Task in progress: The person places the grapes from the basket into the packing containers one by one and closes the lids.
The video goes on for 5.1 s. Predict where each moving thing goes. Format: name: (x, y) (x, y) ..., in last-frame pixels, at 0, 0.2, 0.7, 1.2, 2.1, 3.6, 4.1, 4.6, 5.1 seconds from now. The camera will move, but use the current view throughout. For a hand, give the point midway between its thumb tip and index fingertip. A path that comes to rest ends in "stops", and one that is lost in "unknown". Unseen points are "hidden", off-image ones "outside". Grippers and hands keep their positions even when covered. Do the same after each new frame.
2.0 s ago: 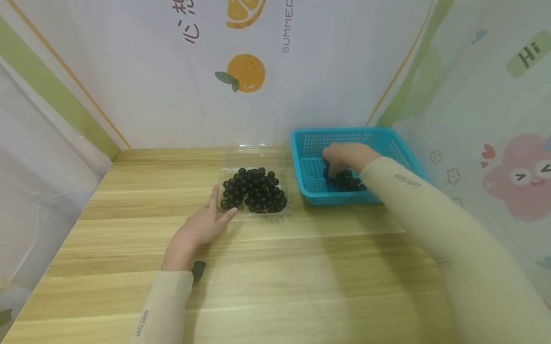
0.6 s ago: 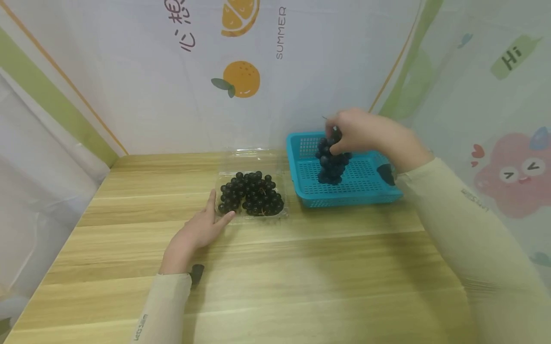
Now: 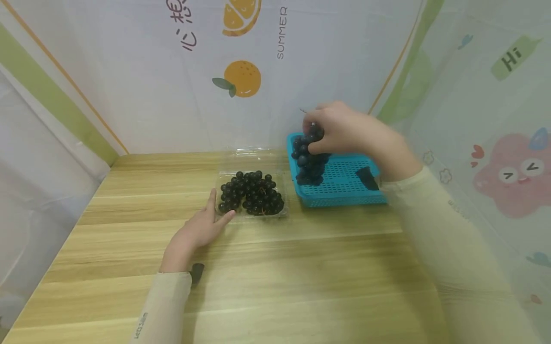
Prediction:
bunch of dark grapes: (310, 158) (300, 160) (266, 169) (236, 181) (229, 188) (229, 193) (232, 194) stops
right hand: (308, 142) (297, 145) (260, 153) (230, 166) (221, 177) (220, 178) (233, 180) (233, 188) (241, 191)

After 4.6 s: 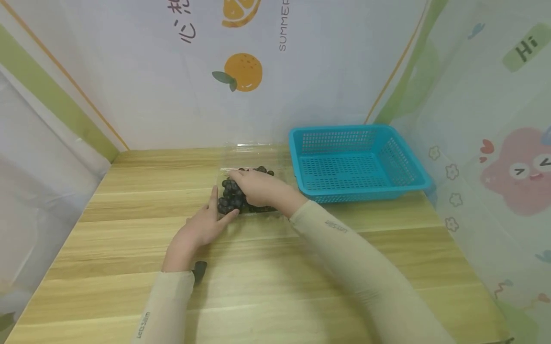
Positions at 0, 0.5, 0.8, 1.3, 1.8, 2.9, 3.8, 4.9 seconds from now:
clear plastic clamshell container: (252, 190) (252, 190) (252, 190) (252, 190) (252, 189) (250, 188) (243, 192) (239, 194)
left hand: (221, 196) (220, 196) (220, 196) (220, 195) (217, 197) (214, 178) (205, 165) (200, 167)
right hand: (234, 185) (243, 187) (246, 184) (237, 184) (234, 193) (247, 180) (255, 191) (260, 191)

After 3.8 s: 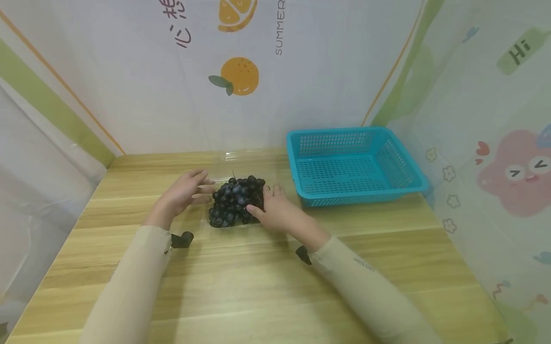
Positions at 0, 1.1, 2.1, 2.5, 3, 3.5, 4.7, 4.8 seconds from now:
left hand: (202, 170) (197, 172) (194, 185) (195, 187) (211, 197) (232, 206) (229, 214) (230, 214)
right hand: (253, 195) (258, 195) (273, 171) (269, 184) (266, 200) (269, 203) (275, 222) (275, 222)

